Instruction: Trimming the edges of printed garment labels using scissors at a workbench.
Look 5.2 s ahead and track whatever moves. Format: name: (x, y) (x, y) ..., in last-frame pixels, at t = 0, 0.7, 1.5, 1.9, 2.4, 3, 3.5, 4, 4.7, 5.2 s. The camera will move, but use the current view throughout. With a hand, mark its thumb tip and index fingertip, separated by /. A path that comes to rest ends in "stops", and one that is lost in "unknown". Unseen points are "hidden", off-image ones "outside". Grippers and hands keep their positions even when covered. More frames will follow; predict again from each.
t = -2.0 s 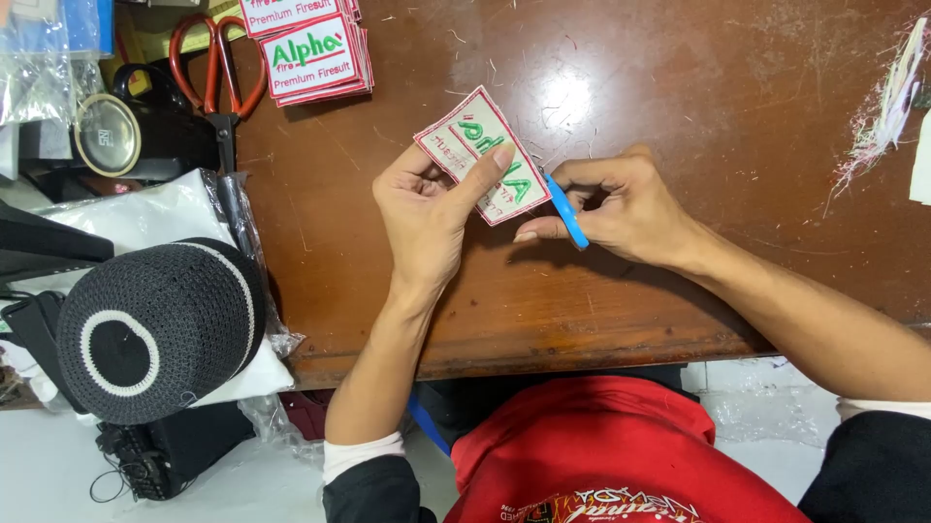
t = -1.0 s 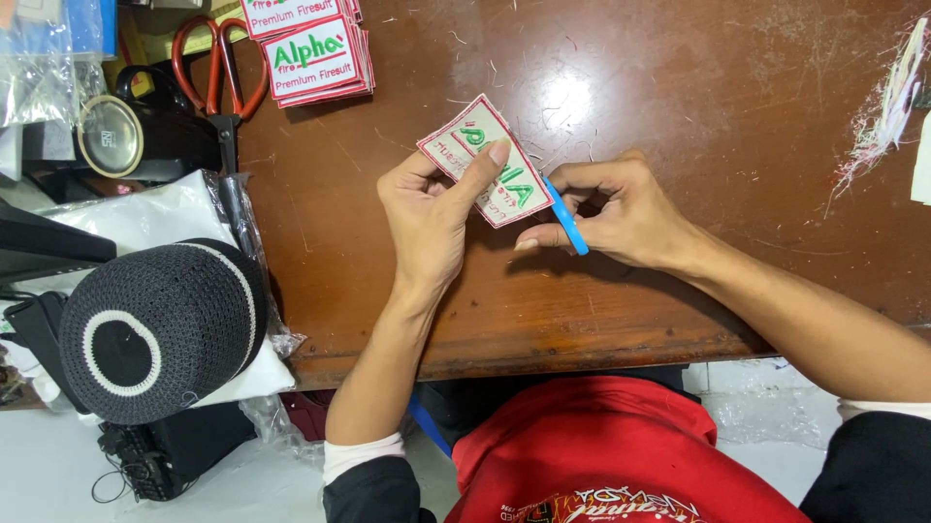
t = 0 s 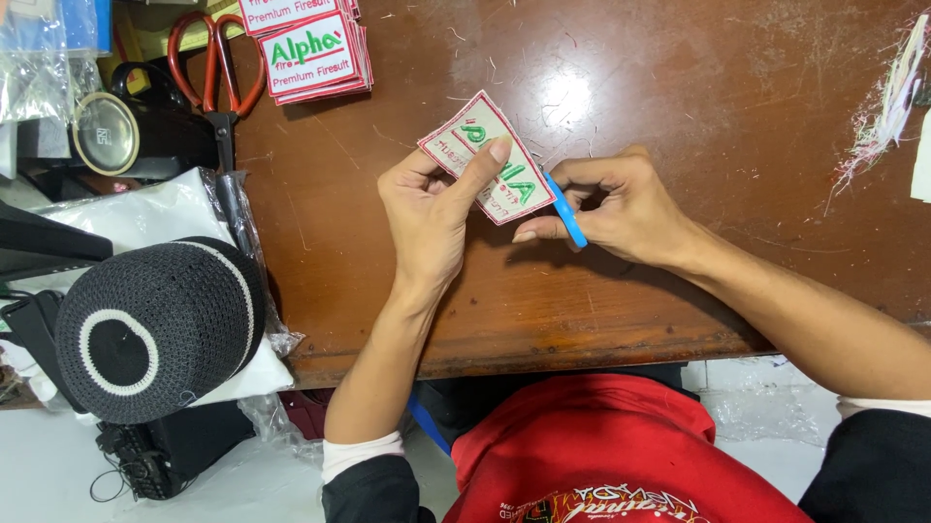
embroidered Alpha label with red border: (486, 157) (488, 158) (487, 179) (490, 177) (490, 171) (492, 170) (493, 175) (496, 175) (496, 172) (497, 180)
blue-handled scissors: (554, 190) (553, 190) (552, 209) (552, 201) stops
left hand: (507, 143)/(491, 137) (511, 147)/(496, 138) (505, 147)/(486, 165) (510, 148)/(493, 165) (506, 144)/(493, 151) (513, 147)/(498, 145) (517, 146)/(502, 144) (517, 147)/(503, 146) (518, 144)/(504, 144) (518, 145)/(503, 153)

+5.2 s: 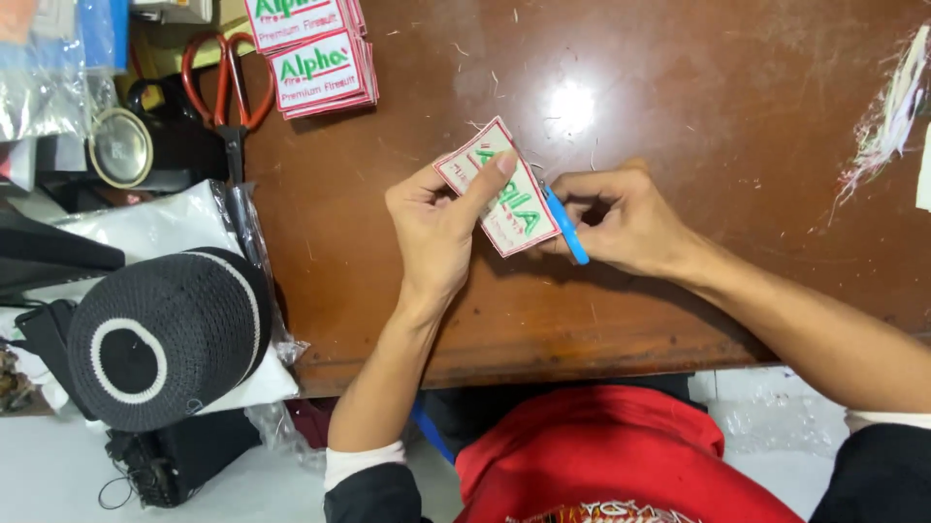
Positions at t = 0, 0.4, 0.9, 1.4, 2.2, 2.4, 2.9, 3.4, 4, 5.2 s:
left hand: (518, 152)/(503, 161) (520, 152)/(503, 152) (497, 146)/(483, 143) (501, 147)/(488, 146) (505, 150)/(494, 148) (505, 150)/(494, 148) (507, 148)/(495, 146) (503, 147)/(492, 145) (507, 150)/(495, 148) (516, 155)/(503, 149)

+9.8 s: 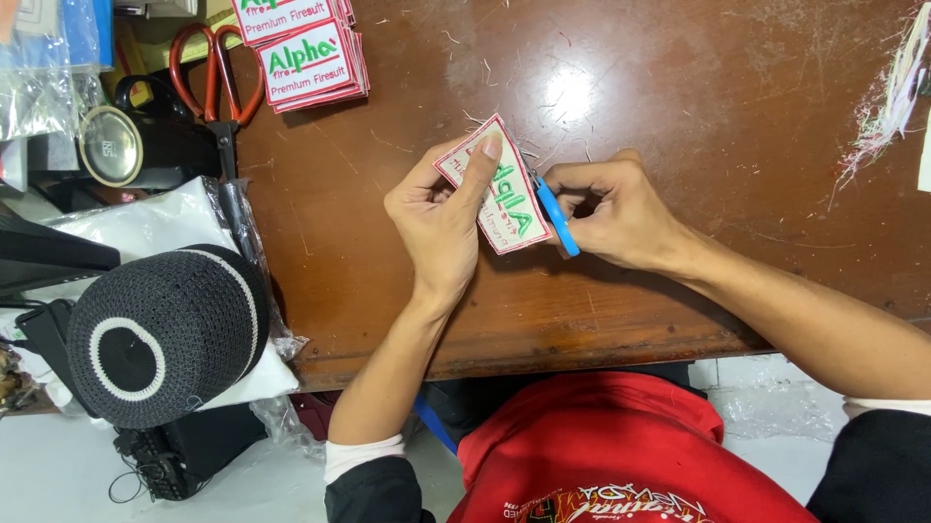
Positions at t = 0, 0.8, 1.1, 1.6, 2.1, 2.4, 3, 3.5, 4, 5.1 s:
embroidered Alpha label with red border: (493, 185) (492, 157) (501, 148) (501, 150) (495, 151) (495, 148) (506, 133) (438, 111) stops
blue-handled scissors: (547, 199) (594, 116) (650, 71) (625, 91) (614, 115) (602, 130) (593, 141) (559, 183) (545, 188) (548, 192)
left hand: (495, 143)/(487, 137) (484, 143)/(471, 117) (527, 179)/(526, 160) (518, 186)/(536, 185) (520, 192)/(533, 185) (518, 186)/(538, 179) (542, 173)/(535, 153) (500, 149)/(488, 144) stops
right hand: (523, 230)/(542, 225) (552, 163)/(567, 151) (585, 120)/(599, 115) (570, 144)/(585, 142) (570, 170)/(578, 161) (565, 189)/(555, 166) (555, 192)/(561, 173) (530, 241)/(541, 215) (523, 237)/(540, 215) (527, 240)/(548, 223)

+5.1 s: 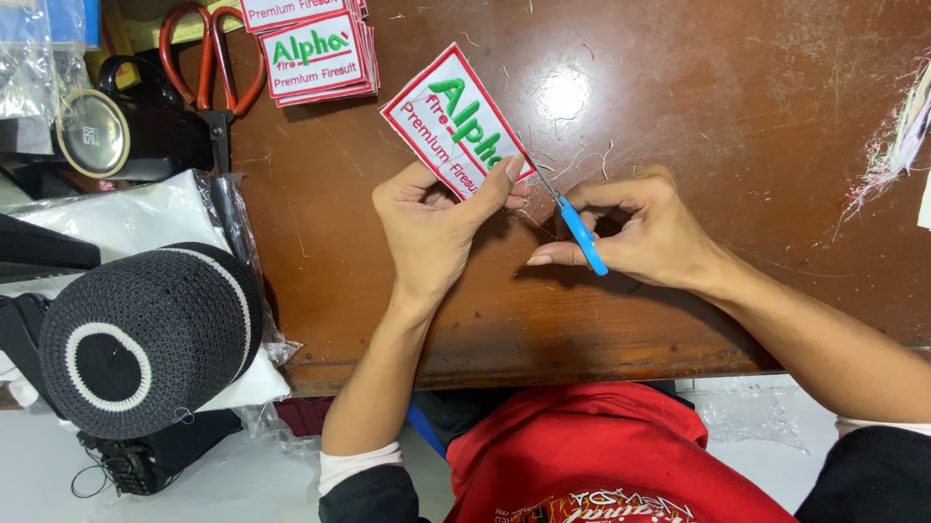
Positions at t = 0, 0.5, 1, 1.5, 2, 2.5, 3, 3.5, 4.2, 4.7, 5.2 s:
embroidered Alpha label with red border: (457, 123) (455, 125) (456, 126) (457, 127) (455, 126) (455, 126) (449, 123) (458, 125) (476, 143) stops
blue-handled scissors: (566, 209) (564, 209) (565, 210) (564, 210) (564, 210) (563, 209) (565, 205) (579, 195) (568, 209) stops
left hand: (520, 166)/(503, 157) (521, 166)/(503, 160) (520, 167)/(503, 162) (521, 167)/(503, 161) (522, 168)/(503, 161) (522, 166)/(503, 160) (515, 165)/(496, 159) (514, 159)/(501, 158) (531, 167)/(520, 171) stops

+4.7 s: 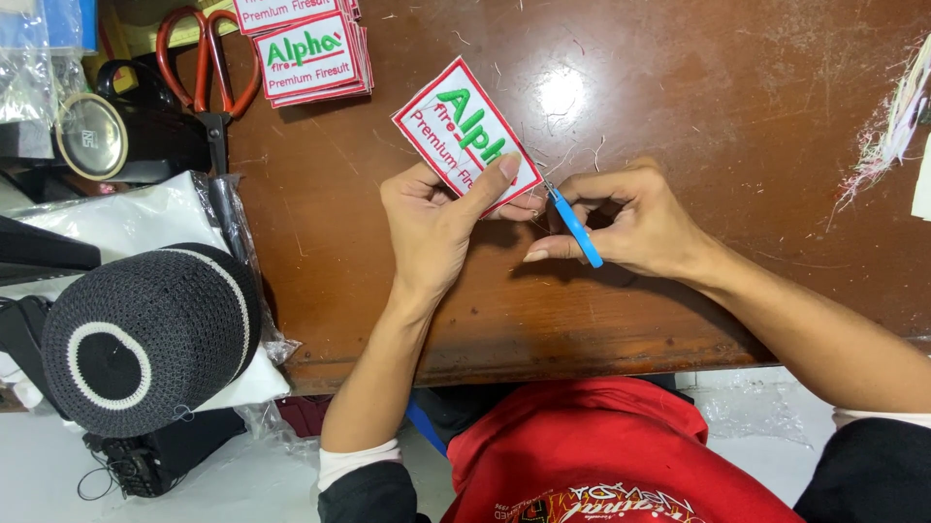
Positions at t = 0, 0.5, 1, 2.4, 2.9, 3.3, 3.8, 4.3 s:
embroidered Alpha label with red border: (467, 137) (464, 135) (467, 136) (478, 153) stops
left hand: (522, 161)/(512, 164) (520, 159)/(510, 165) (522, 161)/(512, 166) (510, 155)/(501, 168) (505, 152)/(498, 165) (507, 152)/(497, 163) (502, 151)/(495, 164) (510, 151)/(501, 165)

